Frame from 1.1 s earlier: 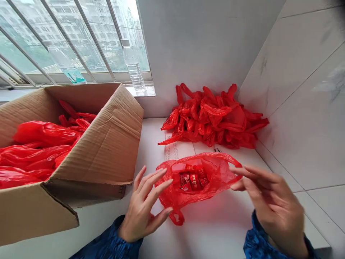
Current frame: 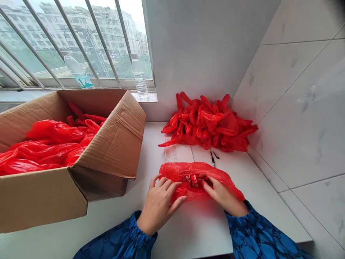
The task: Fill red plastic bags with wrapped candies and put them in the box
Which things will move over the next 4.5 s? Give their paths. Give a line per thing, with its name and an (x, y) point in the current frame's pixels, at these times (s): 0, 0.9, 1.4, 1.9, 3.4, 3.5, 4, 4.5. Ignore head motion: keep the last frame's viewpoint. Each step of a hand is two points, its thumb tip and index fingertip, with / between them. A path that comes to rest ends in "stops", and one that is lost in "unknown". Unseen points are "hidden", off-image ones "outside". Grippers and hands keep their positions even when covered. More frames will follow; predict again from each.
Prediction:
red plastic bag with candies: (195, 181) (197, 181) (197, 181) (197, 181) (197, 181) (197, 181) (188, 171) (182, 183)
red wrapped candy: (194, 181) (187, 184) (184, 185) (188, 183) (195, 187) (195, 187) hidden hidden
left hand: (185, 196)/(183, 186) (180, 184)/(179, 192) (176, 185)/(179, 191) (178, 188)/(179, 199) (174, 212)/(178, 192) (172, 203)/(181, 192) (135, 134)/(139, 130) (189, 148)/(188, 140)
right hand: (201, 180)/(199, 179) (192, 176)/(192, 180) (192, 180)/(190, 179) (190, 178)/(184, 178) (239, 197)/(250, 185) (235, 189)/(240, 182) (249, 122)/(244, 123) (171, 160)/(169, 140)

